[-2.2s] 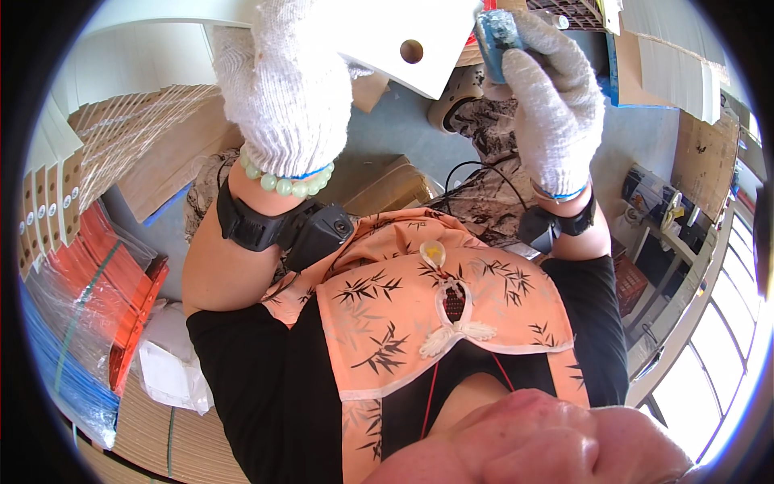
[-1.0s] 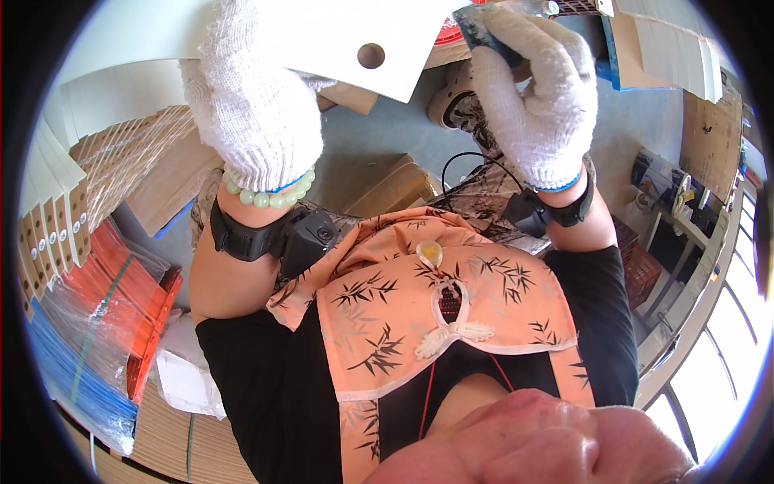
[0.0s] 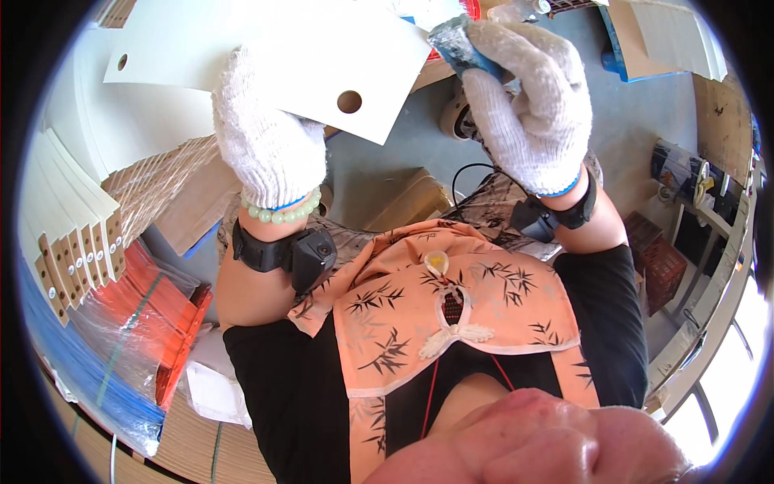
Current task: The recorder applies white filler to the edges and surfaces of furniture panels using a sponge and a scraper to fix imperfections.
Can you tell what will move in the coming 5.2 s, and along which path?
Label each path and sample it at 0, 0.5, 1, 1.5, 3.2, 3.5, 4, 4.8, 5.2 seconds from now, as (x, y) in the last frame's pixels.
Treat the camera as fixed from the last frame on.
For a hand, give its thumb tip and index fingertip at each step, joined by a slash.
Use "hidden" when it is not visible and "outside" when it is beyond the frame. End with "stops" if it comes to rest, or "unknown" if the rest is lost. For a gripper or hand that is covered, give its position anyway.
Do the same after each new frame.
white panel with two holes: (272, 42) (280, 41) (268, 41) (249, 41) (324, 44) (335, 70) (347, 119) hidden hidden
blue sponge with white filler: (462, 46) (481, 39) (476, 31) (465, 10) outside outside outside outside outside
left hand: (290, 81)/(247, 55) (315, 84)/(261, 48) (323, 82)/(259, 55) (312, 88)/(255, 59) (340, 94)/(354, 61) (351, 125)/(368, 91) (362, 176)/(371, 150) unknown
right hand: (482, 75)/(481, 33) (499, 64)/(501, 17) (491, 51)/(493, 8) (471, 31)/outside outside outside outside outside outside

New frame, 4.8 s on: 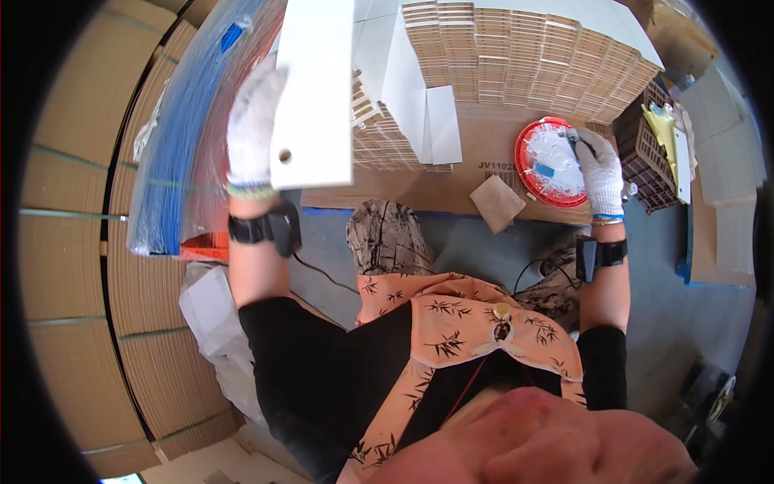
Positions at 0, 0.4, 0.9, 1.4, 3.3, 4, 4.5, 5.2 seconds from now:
white panel with two holes: (314, 79) (312, 48) (327, 47) (327, 47) (327, 47) hidden hidden hidden
blue sponge with white filler: (577, 143) (574, 144) (575, 150) (549, 162) (507, 199) (475, 202) (465, 229) (462, 233)
thin metal scraper blade: hidden hidden hidden hidden hidden (502, 179) (479, 211) (467, 220)
left hand: (265, 87)/(279, 62) (283, 64)/(287, 59) (256, 78)/(246, 74) (496, 198)/(496, 168) (495, 203)/(496, 209) (472, 203)/(475, 220) (460, 230)/(460, 246) (458, 239)/(456, 249)
right hand: (578, 144)/(576, 133) (586, 142)/(576, 125) (594, 148)/(568, 129) (569, 163)/(552, 139) (624, 159)/(624, 155) (519, 196)/(507, 189) (495, 216)/(491, 211) (483, 228)/(482, 221)

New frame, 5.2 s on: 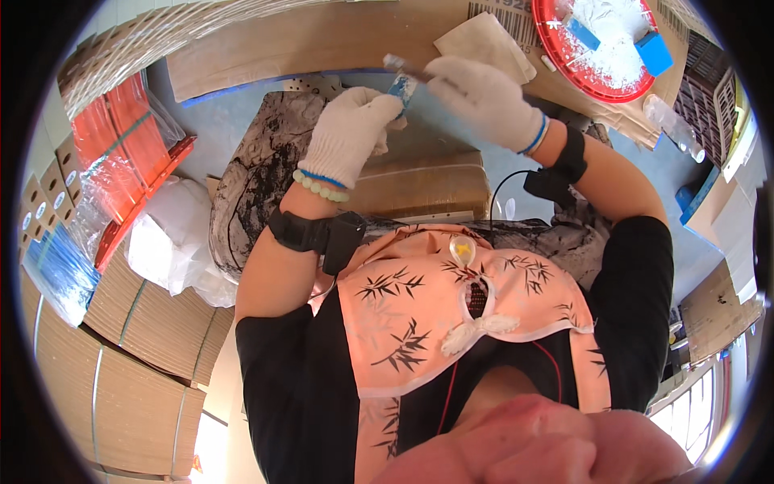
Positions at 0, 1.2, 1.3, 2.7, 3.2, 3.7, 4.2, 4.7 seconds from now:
blue sponge with white filler: (402, 93) (398, 85) (403, 80) (404, 81) (415, 67) (419, 73) (406, 67) (397, 67)
thin metal scraper blade: (409, 68) (401, 72) (402, 71) (414, 59) (433, 24) (426, 34) (407, 71) (441, 32)
left hand: (396, 107)/(394, 117) (390, 97)/(389, 103) (393, 92)/(391, 98) (387, 89)/(396, 93) (397, 86)/(410, 71) (389, 79)/(409, 57) (393, 80)/(399, 70) (379, 76)/(387, 69)
right hand: (437, 82)/(434, 67) (423, 91)/(426, 85) (444, 55)/(448, 43) (439, 85)/(434, 65) (450, 57)/(447, 46) (447, 59)/(439, 45) (437, 94)/(430, 81) (441, 66)/(443, 57)

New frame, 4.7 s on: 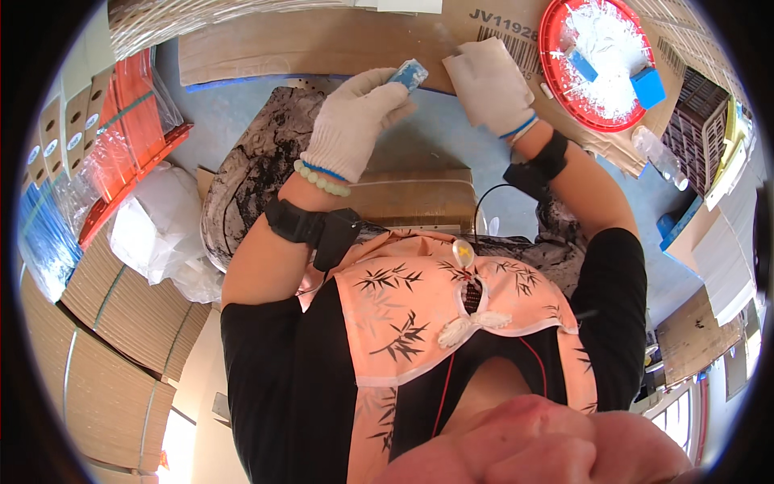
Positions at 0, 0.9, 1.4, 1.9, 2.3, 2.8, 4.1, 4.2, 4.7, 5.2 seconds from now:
blue sponge with white filler: (409, 77) (403, 69) (403, 69) (401, 71) (406, 67) (413, 65) (416, 74) (424, 74) (403, 92) (397, 108)
thin metal scraper blade: (452, 50) (478, 21) (460, 28) (431, 41) (448, 32) (464, 23) outside outside (431, 29) (438, 23)
left hand: (392, 84)/(397, 79) (405, 88)/(388, 64) (406, 80)/(389, 52) (402, 88)/(388, 63) (407, 81)/(402, 57) (380, 63)/(419, 66) (377, 66)/(401, 72) (390, 63)/(419, 72) (384, 70)/(421, 88) (388, 78)/(423, 110)
right hand: (448, 81)/(450, 74) (488, 58)/(490, 54) (470, 59)/(474, 49) (455, 81)/(456, 75) (464, 68)/(462, 57) (473, 54)/(471, 43) (461, 58)/(463, 48) (500, 42)/(501, 24) (457, 66)/(456, 59) (466, 64)/(459, 50)

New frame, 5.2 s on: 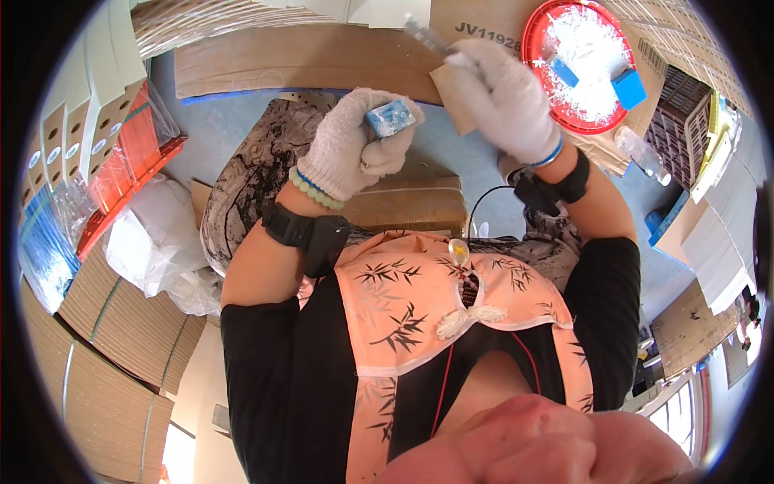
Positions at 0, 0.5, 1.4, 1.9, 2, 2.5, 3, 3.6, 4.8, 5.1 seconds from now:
blue sponge with white filler: (389, 119) (406, 94) (472, 62) (485, 89) (478, 88) (513, 89) (484, 81) stops
left hand: (381, 91)/(413, 120) (384, 83)/(408, 83) (455, 59)/(494, 69) (469, 92)/(495, 83) (472, 97)/(496, 92) (390, 19)/(402, 23) (377, 14)/(389, 18) (130, 161)/(214, 147) unknown
right hand: (453, 76)/(446, 63) (646, 66)/(643, 62) (512, 77)/(492, 47) (493, 108)/(480, 84) (495, 106)/(484, 83) (526, 94)/(521, 80) (492, 86)/(484, 83) (508, 72)/(521, 75) unknown

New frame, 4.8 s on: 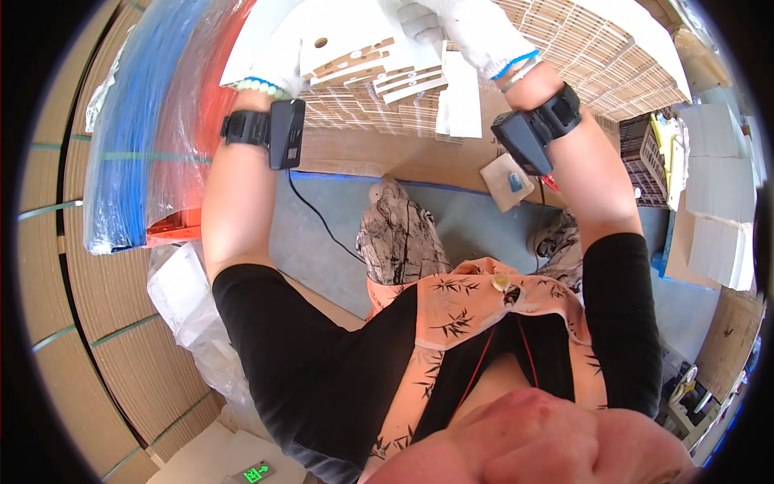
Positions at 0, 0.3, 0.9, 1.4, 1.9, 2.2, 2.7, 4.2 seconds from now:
bundle of white drilled panels: (348, 36) (345, 67) (600, 189) (542, 172) (567, 235) (635, 282) (705, 324) (662, 229)
left hand: outside (290, 80)/(305, 61) (606, 187)/(607, 174) (555, 156)/(546, 165) (579, 223)/(562, 210) (659, 293)/(647, 276) (709, 344)/(711, 332) (673, 236)/(673, 220)
right hand: outside (492, 32)/(460, 24) (614, 223)/(613, 178) (564, 195)/(565, 176) (616, 255)/(592, 232) (663, 317)/(649, 288) (705, 361)/(714, 336) (667, 238)/(675, 228)

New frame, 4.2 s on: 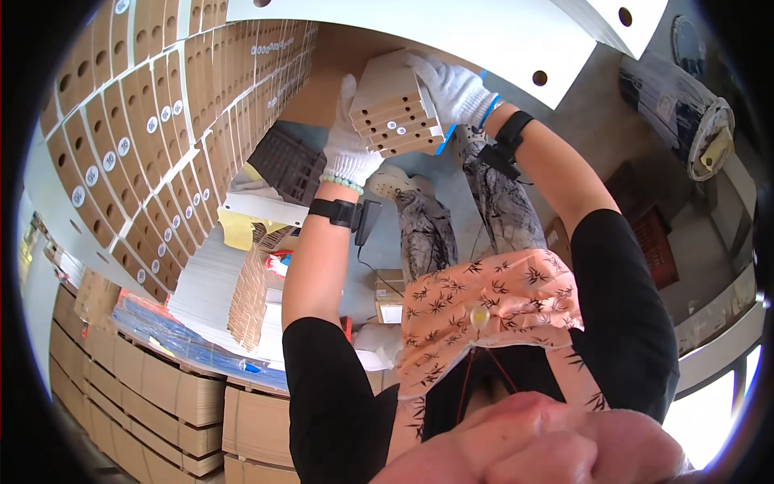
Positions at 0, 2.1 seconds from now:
bundle of white drilled panels: (394, 106) (465, 49)
left hand: (406, 123)/(374, 82) (418, 61)/(435, 40)
right hand: (418, 100)/(403, 52) (599, 149)/(616, 77)

